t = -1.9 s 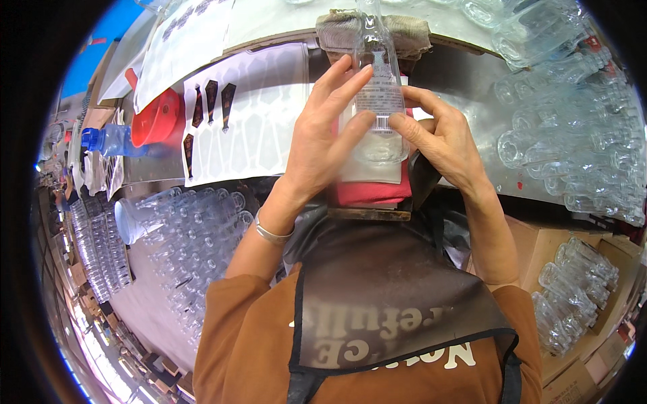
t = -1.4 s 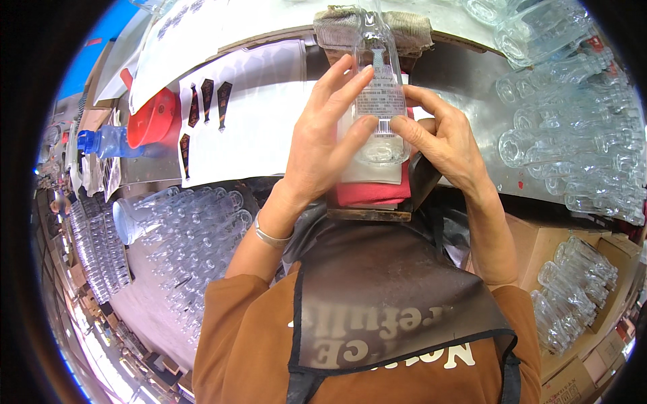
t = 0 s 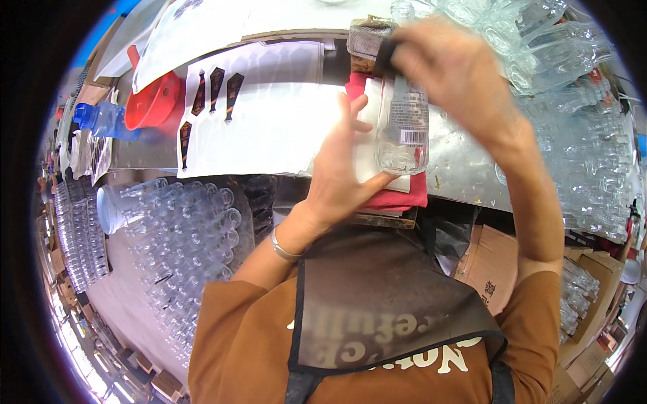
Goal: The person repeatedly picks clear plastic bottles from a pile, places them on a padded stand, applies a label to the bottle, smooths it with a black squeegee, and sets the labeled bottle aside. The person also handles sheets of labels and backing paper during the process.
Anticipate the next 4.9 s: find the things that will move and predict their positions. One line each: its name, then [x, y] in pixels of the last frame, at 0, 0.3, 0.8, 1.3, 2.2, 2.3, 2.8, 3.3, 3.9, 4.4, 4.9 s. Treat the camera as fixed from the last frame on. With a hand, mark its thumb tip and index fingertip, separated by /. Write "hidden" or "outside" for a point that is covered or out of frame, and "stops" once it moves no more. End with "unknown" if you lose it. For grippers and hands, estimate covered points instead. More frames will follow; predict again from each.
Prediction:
clear bottle: [403, 109] [401, 106] [392, 107] [387, 105] [115, 156] [116, 154] [110, 154] stops
clear bottle: outside outside outside outside outside outside outside outside [399, 105] [397, 112] [397, 112]
black squeegee: [387, 56] [419, 42] [432, 191] [417, 192] [416, 132] [412, 133] [418, 141] [448, 165] [413, 207] [440, 211] [447, 201]
black tie-shaped label: [234, 93] [234, 93] [234, 93] [234, 93] [234, 93] [234, 93] [234, 93] [234, 93] [234, 93] [230, 91] [239, 143]
clear barcode label: [408, 119] [404, 116] [391, 119] hidden hidden hidden hidden hidden hidden hidden hidden
left hand: [394, 173]/[342, 91] [380, 170]/[333, 90] [350, 144]/[323, 70] [409, 33]/outside [89, 144]/[87, 150] [88, 144]/[87, 151] [117, 77]/[95, 86] outside [388, 135]/[360, 80] [262, 116]/[231, 99] [287, 167]/[269, 131]
right hand: [401, 83]/[391, 69] [427, 58]/[427, 46] [422, 193]/[417, 177] [424, 200]/[416, 179] [421, 132]/[422, 120] [418, 134]/[417, 121] [425, 146]/[425, 133] [457, 162]/[459, 139] [408, 161]/[421, 119] [447, 161]/[446, 135] [456, 153]/[451, 134]

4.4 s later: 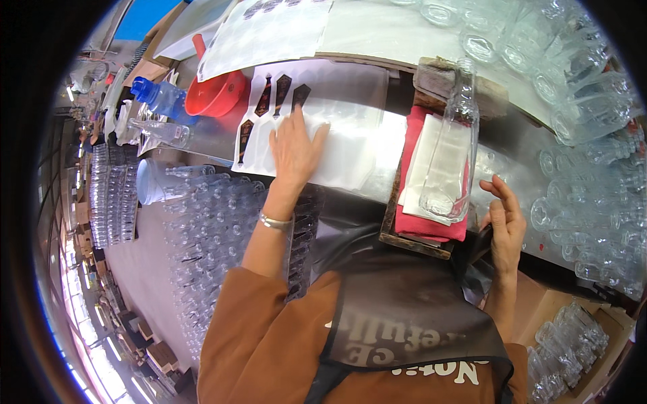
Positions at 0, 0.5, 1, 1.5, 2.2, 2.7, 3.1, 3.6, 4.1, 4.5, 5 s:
black squeegee: [477, 247] [486, 239] [498, 243] [495, 235] [467, 228] [472, 231] [466, 233] [466, 233] [482, 155] [502, 89] [500, 99]
black tie-shaped label: [299, 98] [302, 149] [316, 143] [462, 164] [457, 167] [456, 162] [454, 158] [454, 159] [456, 167] [458, 167] [464, 156]
left hand: [327, 128]/[299, 106] [344, 181]/[332, 144] [307, 148]/[316, 145] [446, 211]/[455, 195] [453, 168]/[471, 122] [449, 165]/[439, 108] [449, 181]/[435, 122] [448, 184]/[432, 123] [450, 186]/[430, 126] [452, 190]/[432, 126] [429, 219]/[422, 136]
right hand: [492, 202]/[494, 177] [500, 195]/[499, 176] [510, 203]/[507, 189] [502, 191]/[501, 175] [461, 182]/[470, 153] [468, 181]/[468, 154] [461, 187]/[465, 159] [463, 188]/[465, 160] [488, 154]/[479, 129] [504, 93]/[502, 70] [460, 199]/[450, 181]

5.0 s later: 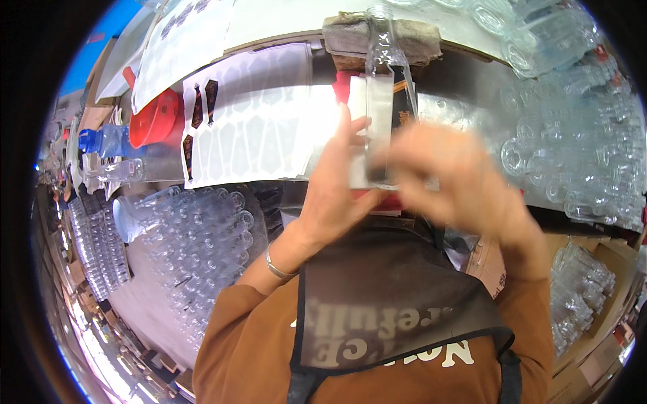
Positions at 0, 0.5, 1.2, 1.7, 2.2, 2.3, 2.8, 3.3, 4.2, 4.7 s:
clear bottle: [389, 109] [384, 108] [388, 104] [386, 103] [389, 104] [388, 105] [389, 103] [393, 107] [402, 103] [399, 102]
black squeegee: [426, 38] [427, 49] [455, 75] [440, 127] [440, 137] [437, 137] [446, 117] [407, 68] [450, 176] [451, 216]
black tie-shaped label: [401, 113] [387, 118] [390, 122] [387, 121] [390, 123] [390, 124] [391, 123] [395, 120] [381, 101] [396, 110]
left hand: [380, 190]/[342, 104] [367, 183]/[346, 103] [375, 57]/[371, 75] [363, 49]/[387, 79] [365, 55]/[389, 77] [371, 58]/[391, 78] [392, 65]/[387, 71] [370, 133]/[326, 70] [400, 185]/[342, 85] [317, 94]/[271, 38]
right hand: [400, 164]/[381, 146] [429, 61]/[425, 43] [474, 61]/[458, 45] [404, 51]/[396, 91] [397, 65]/[390, 85] [392, 68]/[391, 85] [468, 87]/[445, 92] [409, 65]/[390, 38] [453, 132]/[422, 145] [440, 157]/[441, 138]

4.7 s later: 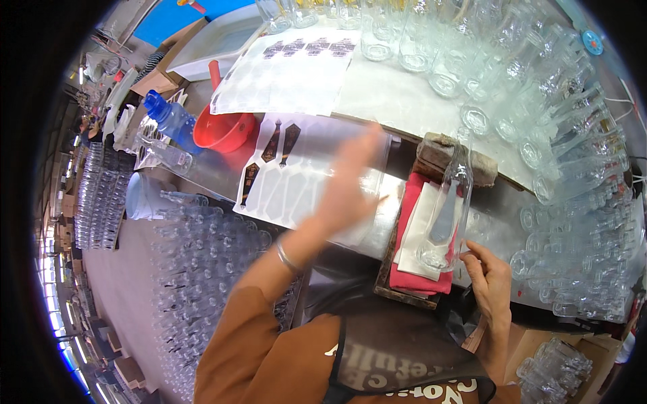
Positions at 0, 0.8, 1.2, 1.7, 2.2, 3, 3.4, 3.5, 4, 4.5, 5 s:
black squeegee: [465, 303] hidden hidden [458, 295] [456, 281] [457, 278] [490, 244] [489, 232] [485, 193] [490, 181] [496, 167]
clear barcode label: [342, 47] [336, 104] [454, 216] [446, 220] stops
left hand: [395, 187]/[378, 128] [328, 118]/[332, 101] [445, 273]/[457, 221] [431, 221]/[448, 189] [433, 231]/[445, 196] [434, 231]/[446, 195] [433, 230]/[446, 196] [433, 230]/[446, 196] [434, 231]/[449, 195] [428, 266]/[409, 191] [424, 266]/[405, 192]
right hand: [467, 258]/[470, 243] [442, 276]/[460, 236] [433, 264]/[458, 229] [455, 255]/[460, 227] [449, 232]/[452, 211] [450, 231]/[450, 211] [504, 213]/[486, 209] [510, 212]/[494, 206] [489, 192]/[489, 171] [444, 238]/[439, 233] [474, 198]/[475, 184]

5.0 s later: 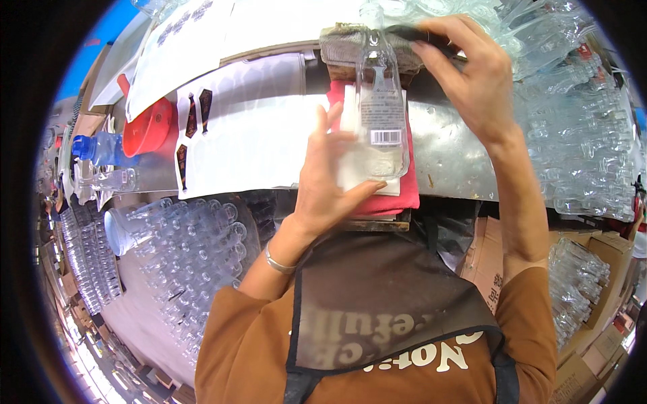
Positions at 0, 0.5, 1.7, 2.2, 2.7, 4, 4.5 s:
clear bottle: [381, 106] [373, 112] [362, 127] [125, 179] [122, 172] stops
clear bottle: hidden hidden hidden outside outside [381, 107] [378, 114]
black squeegee: [420, 36] [414, 184] [466, 70] [468, 89] [437, 101] [420, 202] [421, 194]
left hand: [378, 184]/[319, 104] [369, 187]/[321, 107] [339, 49]/[313, 19] [93, 168]/[88, 170] [101, 103]/[78, 115] [356, 136]/[345, 102] [371, 161]/[350, 105]
right hand: [405, 82]/[397, 63] [422, 177]/[412, 157] [474, 70]/[470, 57] [484, 92]/[477, 86] [450, 94]/[443, 87] [394, 151]/[397, 125] [411, 142]/[395, 126]

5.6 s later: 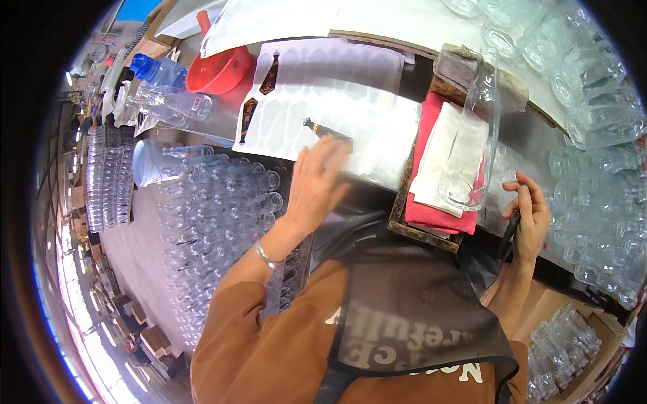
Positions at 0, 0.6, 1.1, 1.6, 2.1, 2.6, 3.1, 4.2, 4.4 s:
black squeegee: [510, 234] [500, 231] [493, 212] [491, 213] [485, 227] [485, 229] [520, 153] [504, 171] [501, 171]
black tie-shaped label: [330, 133] [486, 101] [475, 154] [474, 151] [469, 144] [470, 146] [471, 149] stops
left hand: [344, 181]/[346, 144] [460, 138]/[474, 131] [471, 151]/[488, 112] [468, 154]/[476, 94] [459, 165]/[449, 111] [461, 168]/[450, 111] [460, 170]/[447, 113] [468, 89]/[468, 107] [467, 90]/[468, 108]
right hand: [521, 186]/[516, 172] [509, 185]/[505, 170] [485, 160]/[489, 135] [481, 164]/[488, 132] [480, 171]/[481, 145] [479, 174]/[481, 147] [533, 136]/[519, 128] [493, 96]/[483, 124] [487, 94]/[485, 128]

